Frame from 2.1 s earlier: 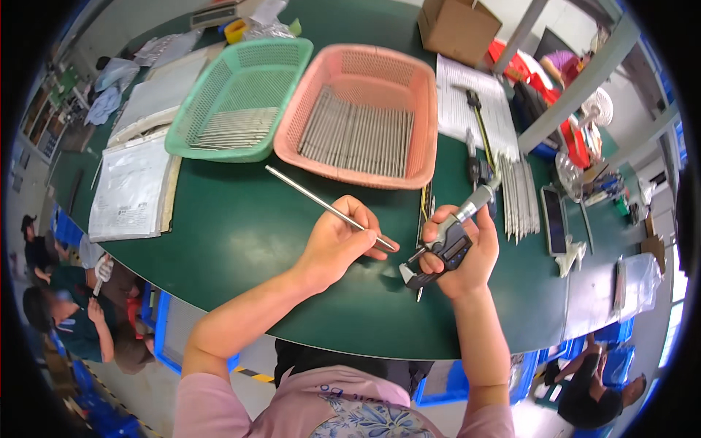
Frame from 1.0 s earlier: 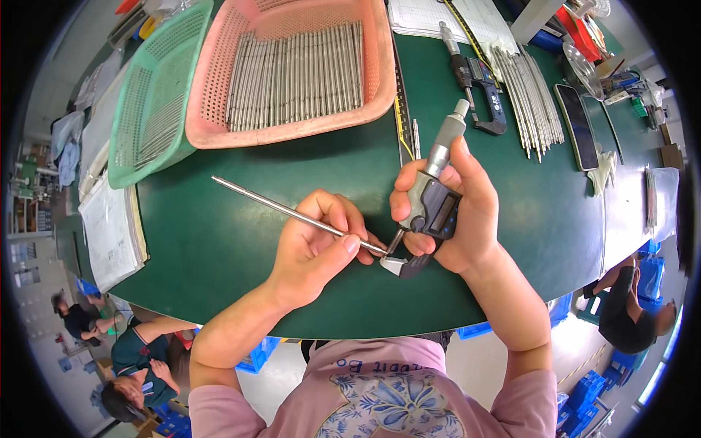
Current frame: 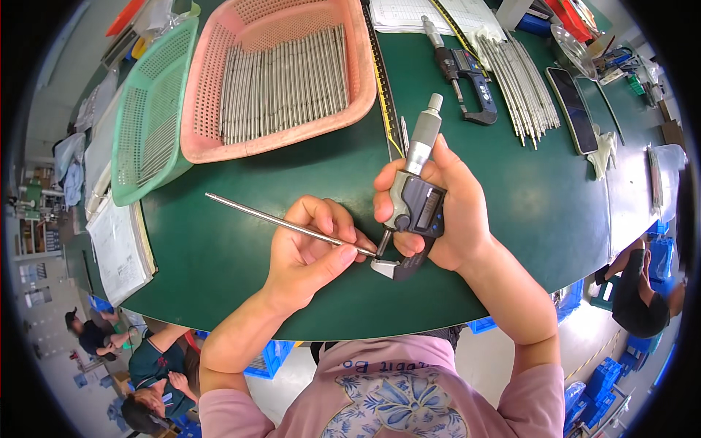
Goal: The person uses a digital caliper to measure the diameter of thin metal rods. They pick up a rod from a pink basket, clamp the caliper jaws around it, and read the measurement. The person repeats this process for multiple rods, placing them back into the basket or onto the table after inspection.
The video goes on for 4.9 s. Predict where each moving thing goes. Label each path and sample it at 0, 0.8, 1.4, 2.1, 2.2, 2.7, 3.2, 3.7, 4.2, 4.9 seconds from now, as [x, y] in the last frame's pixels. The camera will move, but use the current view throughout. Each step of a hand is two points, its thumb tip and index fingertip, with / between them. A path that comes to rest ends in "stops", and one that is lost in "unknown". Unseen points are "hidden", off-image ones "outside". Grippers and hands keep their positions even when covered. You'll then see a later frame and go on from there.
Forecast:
grey digital micrometer: [416, 203] [417, 205] [419, 206] [416, 207] [416, 207] [414, 210] [426, 198] [448, 173] [434, 179] [430, 201]
thin steel rod: [290, 226] [292, 230] [293, 229] [292, 239] [292, 239] [291, 241] [257, 201] [365, 215] [290, 217] [288, 217]
left hand: [353, 250]/[329, 229] [356, 256]/[331, 233] [360, 260]/[333, 234] [361, 264]/[341, 233] [361, 265]/[341, 234] [359, 266]/[343, 237] [323, 250]/[334, 227] [349, 265]/[351, 264] [231, 294]/[274, 199] [346, 241]/[351, 230]
right hand: [444, 133]/[385, 184] [444, 131]/[388, 190] [446, 135]/[388, 191] [438, 139]/[382, 191] [439, 138]/[383, 191] [437, 134]/[382, 194] [437, 145]/[393, 174] [425, 167]/[422, 150] [411, 185]/[408, 180] [469, 131]/[401, 179]

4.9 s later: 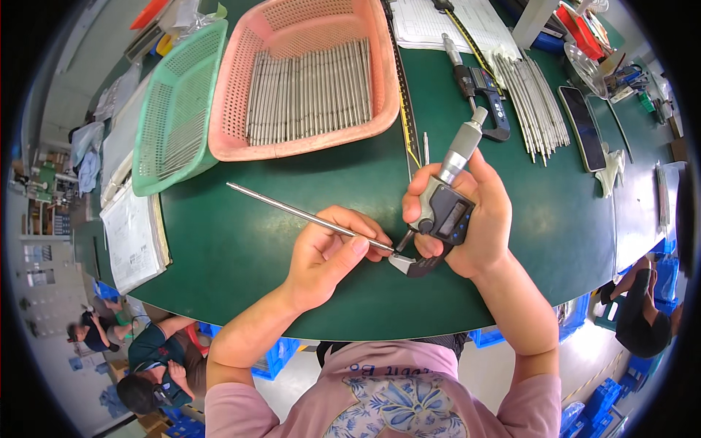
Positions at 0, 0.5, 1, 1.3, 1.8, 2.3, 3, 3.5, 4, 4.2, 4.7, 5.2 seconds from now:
thin steel rod: [310, 217] [314, 220] [316, 222] [317, 219] [315, 230] [316, 230] [314, 229] [315, 227] [315, 228] [316, 230] [317, 227] [313, 235]
left hand: [364, 243]/[369, 234] [370, 249]/[375, 238] [370, 249]/[374, 238] [374, 250]/[369, 235] [377, 261]/[375, 244] [381, 264]/[377, 247] [380, 263]/[375, 246] [379, 256]/[372, 244] [379, 258]/[374, 247] [381, 258]/[375, 248] [377, 254]/[372, 245] [377, 265]/[368, 247]
right hand: [483, 146]/[418, 187] [473, 148]/[412, 195] [476, 145]/[409, 196] [469, 147]/[406, 196] [463, 146]/[406, 194] [461, 148]/[402, 195] [464, 147]/[407, 198] [465, 148]/[405, 198] [468, 146]/[406, 198] [469, 147]/[409, 201] [468, 146]/[404, 198] [465, 147]/[403, 196]

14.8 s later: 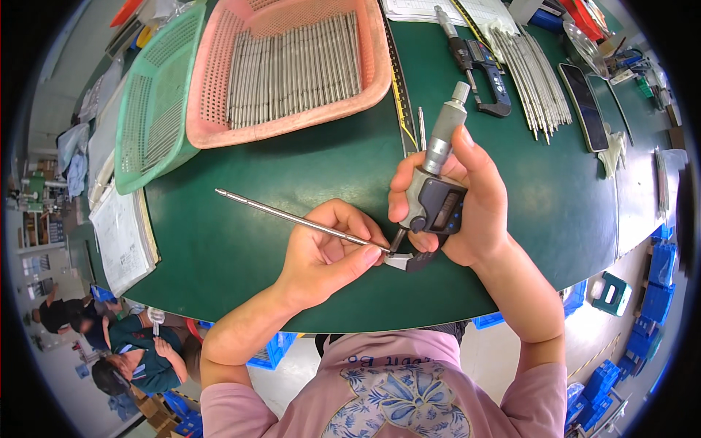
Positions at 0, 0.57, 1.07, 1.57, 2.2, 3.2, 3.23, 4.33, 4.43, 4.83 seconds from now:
grey digital micrometer: [435, 199] [433, 200] [432, 200] [437, 209] [434, 209] [428, 205] [429, 204] [406, 219] stops
thin steel rod: [303, 221] [303, 220] [299, 222] [280, 261] [280, 258] [279, 257] [279, 257] [289, 313] [297, 313] [317, 311]
left hand: [375, 253]/[361, 234] [374, 250]/[361, 231] [372, 251]/[358, 234] [374, 274]/[360, 259] [374, 274]/[361, 257] [374, 264]/[358, 252] [373, 264]/[357, 252] [361, 263]/[341, 265] [362, 264]/[341, 268] [369, 267]/[347, 274]
right hand: [469, 124]/[401, 186] [471, 121]/[397, 182] [473, 121]/[395, 185] [494, 129]/[397, 204] [486, 138]/[395, 203] [464, 132]/[393, 192] [465, 132]/[394, 192] [375, 256]/[371, 234] stops

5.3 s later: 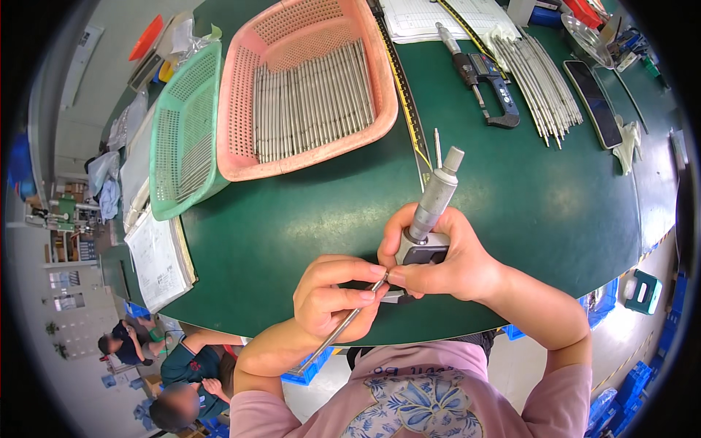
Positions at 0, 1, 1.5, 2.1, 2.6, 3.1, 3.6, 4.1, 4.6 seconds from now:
grey digital micrometer: [423, 241] [438, 231] [436, 237] [441, 224] [433, 294] [432, 338] [439, 271] [414, 256] [424, 248]
thin steel rod: [343, 325] [328, 284] [330, 285] [339, 246] [313, 220] [470, 131] [517, 93] hidden hidden
left hand: [382, 282]/[367, 293] [396, 294]/[382, 285] [400, 300]/[388, 287] [367, 269]/[375, 256] [358, 262]/[354, 249] [491, 179]/[470, 181] [535, 106]/[509, 119] [292, 70]/[289, 77] [370, 50]/[354, 43]
right hand: [394, 277]/[390, 251] [451, 160]/[406, 224] [443, 165]/[404, 240] [469, 145]/[404, 215] [456, 262]/[384, 310] [458, 335]/[391, 359] [445, 241]/[396, 283] [440, 219]/[382, 251] [474, 212]/[400, 238]

